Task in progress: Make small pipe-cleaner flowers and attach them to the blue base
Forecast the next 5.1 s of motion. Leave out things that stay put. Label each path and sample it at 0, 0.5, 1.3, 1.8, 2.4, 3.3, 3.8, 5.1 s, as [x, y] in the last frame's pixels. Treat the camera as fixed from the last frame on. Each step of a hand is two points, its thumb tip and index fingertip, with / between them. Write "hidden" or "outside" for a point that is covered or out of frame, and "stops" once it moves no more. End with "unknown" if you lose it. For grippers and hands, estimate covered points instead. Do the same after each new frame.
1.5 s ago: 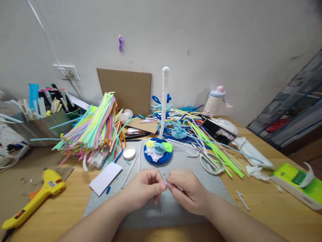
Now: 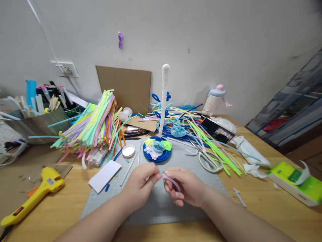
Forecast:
short lilac pipe cleaner: [173, 181] [187, 193] [182, 165] [194, 144] [240, 177] [214, 152] [199, 172] [199, 172]
white-handled scissors: [207, 158] [207, 158] [206, 156] [240, 185] [249, 211] [228, 179] [211, 157] [208, 158]
left hand: [160, 174]/[159, 182] [165, 175]/[161, 185] [162, 164]/[157, 172] [174, 159]/[175, 165] [210, 175]/[205, 183] [206, 160]/[207, 164] [194, 169]/[187, 172] [92, 128]/[91, 122]
right hand: [165, 171]/[169, 184] [166, 181]/[169, 191] [210, 160]/[213, 162] [256, 188]/[219, 192] [243, 217]/[220, 217] [214, 174]/[214, 189] [211, 159]/[213, 162] [181, 172]/[175, 174]

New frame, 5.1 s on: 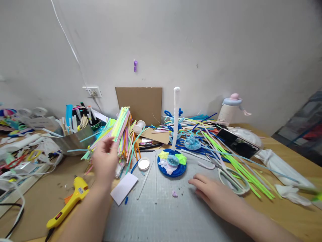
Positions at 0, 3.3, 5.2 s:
left hand: [116, 144]/[115, 139] [103, 133]/[102, 134] unknown
right hand: [199, 190]/[192, 191] [201, 194]/[197, 197] [212, 214]/[203, 210]

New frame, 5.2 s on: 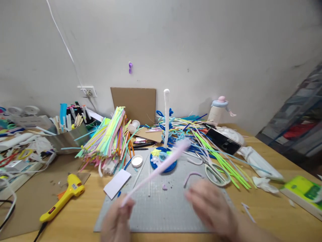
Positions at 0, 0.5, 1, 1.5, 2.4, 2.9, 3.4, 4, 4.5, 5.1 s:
long lilac pipe cleaner: hidden [175, 196] [171, 174] [181, 164] [184, 165] [184, 164] [186, 161] [177, 177] stops
pair of translucent glue sticks: [144, 173] [144, 173] [144, 173] [149, 161] [146, 181] [143, 177] [146, 179] [173, 170] [173, 173] [168, 172]
right hand: [192, 199]/[185, 196] [181, 198]/[178, 202] [176, 176]/[175, 180] [183, 167]/[180, 169] [184, 166]/[180, 168] [185, 165]/[182, 168] [188, 162]/[183, 159] [175, 178]/[172, 181] stops

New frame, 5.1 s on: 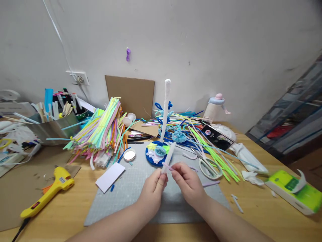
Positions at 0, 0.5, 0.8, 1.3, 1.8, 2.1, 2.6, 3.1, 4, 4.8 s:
long lilac pipe cleaner: [171, 170] [166, 174] [166, 174] [165, 178] [162, 174] [163, 175] [165, 178] [165, 177] [163, 172] [165, 181]
pair of translucent glue sticks: [167, 165] [166, 167] [166, 168] [172, 177] [166, 179] [165, 173] [166, 181] [166, 175] [164, 171] [167, 181]
right hand: [172, 173]/[169, 174] [165, 175]/[166, 180] [165, 174]/[168, 180] [170, 183]/[172, 188] [171, 177]/[171, 184] [167, 180]/[168, 186] [171, 179]/[171, 184] [169, 182]/[171, 188] [171, 179]/[170, 183] [172, 180]/[173, 183]

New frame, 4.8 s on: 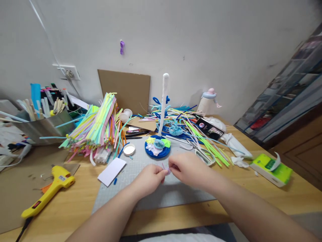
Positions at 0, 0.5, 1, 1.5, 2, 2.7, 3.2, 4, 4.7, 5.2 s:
long lilac pipe cleaner: [167, 170] [166, 165] [169, 171] [161, 159] [163, 158] [162, 158] [162, 156] [163, 161] [180, 166] [172, 156]
pair of translucent glue sticks: [168, 170] [167, 164] [168, 173] [162, 157] [159, 165] [163, 157] [161, 157] [170, 157] [163, 171] [138, 143]
left hand: [169, 169]/[163, 183] [164, 165]/[161, 178] [168, 168]/[173, 181] [164, 159]/[161, 160] [160, 159]/[162, 159] [164, 159]/[163, 160] [162, 156]/[161, 156] [166, 160]/[160, 158] [157, 178]/[157, 186] [139, 152]/[137, 149]
right hand: [173, 169]/[174, 171] [172, 166]/[172, 168] [174, 171]/[173, 173] [166, 161]/[162, 163] [168, 161]/[164, 158] [166, 161]/[169, 164] [165, 164]/[164, 160] [164, 161]/[164, 159] [172, 160]/[175, 160] [173, 151]/[168, 147]

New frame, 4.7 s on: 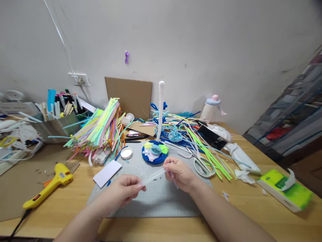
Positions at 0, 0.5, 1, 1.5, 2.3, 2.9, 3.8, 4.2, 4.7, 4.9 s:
long lilac pipe cleaner: [171, 175] [165, 164] [163, 171] [156, 161] [158, 166] [159, 171] [161, 178] [159, 165] [157, 163] [157, 161]
pair of translucent glue sticks: [151, 178] [133, 147] [139, 152] stops
left hand: [144, 185]/[145, 192] [134, 156]/[133, 153] [164, 174]/[168, 167] [155, 160]/[154, 159] [158, 166]/[157, 163] [161, 169]/[161, 167] [159, 174]/[158, 175] [159, 163]/[156, 166] [156, 161]/[154, 165] [154, 163]/[155, 165]
right hand: [163, 167]/[167, 167] [166, 158]/[162, 153] [163, 158]/[155, 161] [165, 162]/[162, 158] [165, 161]/[164, 169] [159, 166]/[161, 168] [160, 172]/[164, 173] [162, 159]/[162, 163] [163, 159]/[162, 162] [156, 166]/[153, 169]

